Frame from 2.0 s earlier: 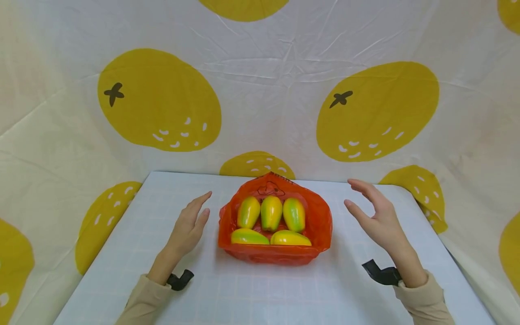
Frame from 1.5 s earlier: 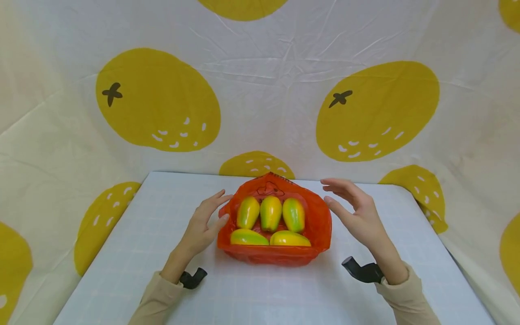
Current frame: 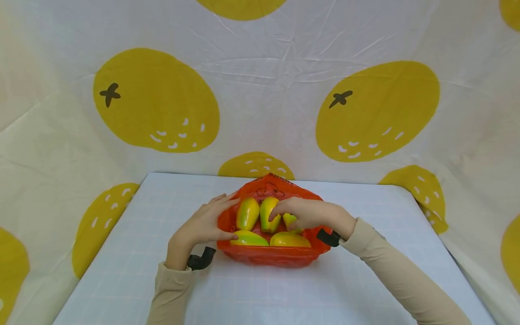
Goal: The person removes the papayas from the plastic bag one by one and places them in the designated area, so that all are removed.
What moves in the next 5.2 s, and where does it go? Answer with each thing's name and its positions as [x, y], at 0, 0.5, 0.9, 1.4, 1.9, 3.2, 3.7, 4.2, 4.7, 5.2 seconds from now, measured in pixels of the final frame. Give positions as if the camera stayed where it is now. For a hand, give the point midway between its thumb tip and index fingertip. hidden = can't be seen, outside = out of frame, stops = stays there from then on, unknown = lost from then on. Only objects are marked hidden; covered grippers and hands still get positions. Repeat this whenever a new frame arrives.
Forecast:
yellow-green papaya: [289, 240] [289, 240] [288, 241] [288, 242] [286, 240] [287, 216] [298, 208] [321, 204] [341, 195] [356, 190]
right hand: [278, 229] [282, 245] [284, 244] [283, 246] [283, 244] [283, 216] [302, 206] [327, 202] [348, 193] [362, 185]

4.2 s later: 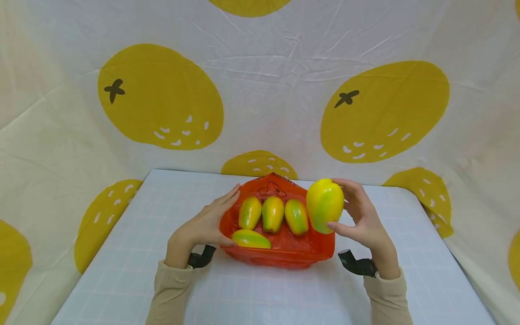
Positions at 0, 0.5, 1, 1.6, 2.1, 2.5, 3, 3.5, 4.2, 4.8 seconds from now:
yellow-green papaya: [325, 206] [346, 197] [361, 192] [361, 195] [357, 201] [351, 205] [348, 206] [346, 206] [353, 205] [352, 205]
right hand: [332, 204] [353, 194] [367, 187] [367, 189] [365, 194] [358, 198] [354, 200] [352, 200] [359, 201] [357, 203]

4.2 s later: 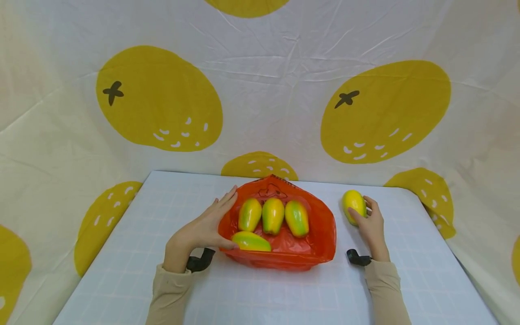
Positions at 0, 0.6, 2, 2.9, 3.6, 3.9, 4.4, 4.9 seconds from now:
right hand: [360, 202] [358, 204] [360, 200] [361, 188] [356, 184] [352, 186] [347, 189] [336, 191]

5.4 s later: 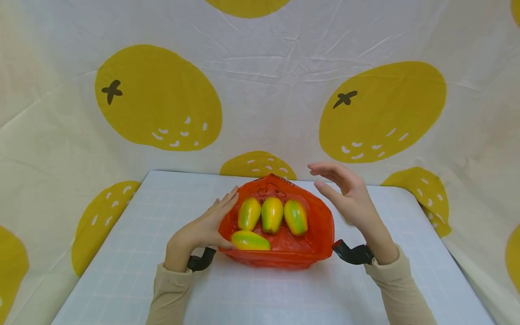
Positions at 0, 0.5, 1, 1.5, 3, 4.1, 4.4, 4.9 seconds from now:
yellow papaya with green stripe: [250, 241] [250, 241] [250, 241] [250, 241] [249, 242] [253, 224] [258, 214] [277, 201]
right hand: [314, 177] [285, 170] [256, 196] [243, 226] [248, 245] [251, 225] [257, 215] [280, 203]

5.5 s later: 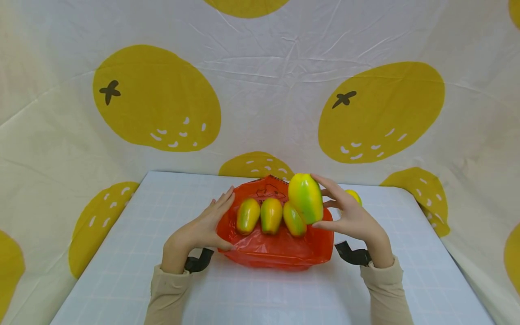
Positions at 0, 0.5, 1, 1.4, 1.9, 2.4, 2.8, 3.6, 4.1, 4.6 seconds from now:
yellow papaya with green stripe: [306, 199] [335, 193] [358, 186] [372, 182] [383, 185] [382, 196] [380, 198] [374, 206] stops
right hand: [313, 202] [343, 200] [366, 193] [379, 189] [388, 188] [385, 196] [384, 198] [375, 205] stops

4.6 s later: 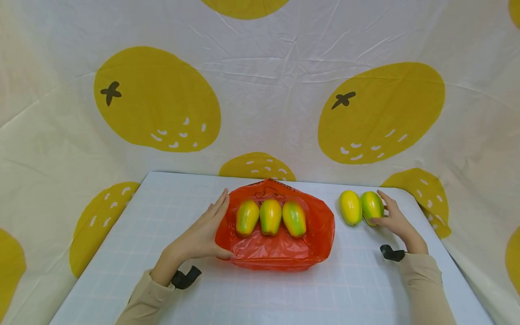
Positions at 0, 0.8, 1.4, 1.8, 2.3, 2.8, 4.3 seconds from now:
right hand: [375, 206] [375, 196] [361, 190] [348, 188] [316, 188] [283, 193] [289, 221]

